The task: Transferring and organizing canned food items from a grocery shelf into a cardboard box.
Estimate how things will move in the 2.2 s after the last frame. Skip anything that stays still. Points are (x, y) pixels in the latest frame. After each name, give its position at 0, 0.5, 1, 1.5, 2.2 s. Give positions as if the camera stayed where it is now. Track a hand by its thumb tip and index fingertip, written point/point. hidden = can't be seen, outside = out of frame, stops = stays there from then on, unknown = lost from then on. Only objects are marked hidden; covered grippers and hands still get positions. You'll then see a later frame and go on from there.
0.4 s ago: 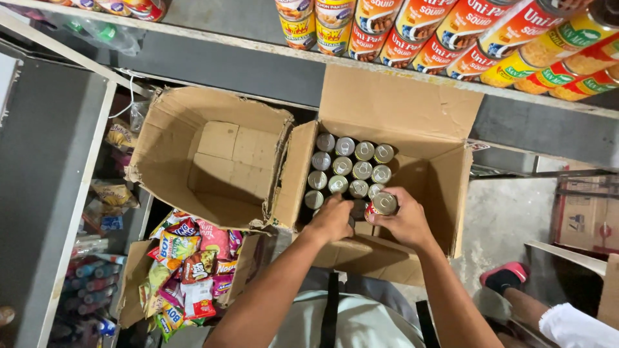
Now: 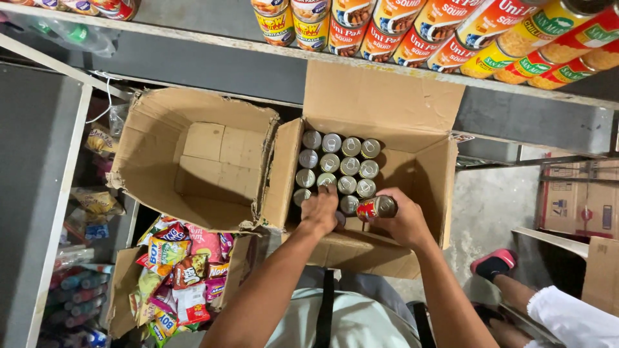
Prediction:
red-labeled food can with pull-tab lid: (378, 207) (368, 217) (358, 222) stops
left hand: (330, 219)/(329, 194) (327, 219)/(328, 197) (330, 218)/(327, 206) (340, 228)/(327, 207) (350, 224)/(331, 210)
right hand: (369, 220)/(378, 197) (365, 232)/(366, 210) (360, 227)/(359, 214) (361, 212)/(372, 200) (358, 210)/(361, 199)

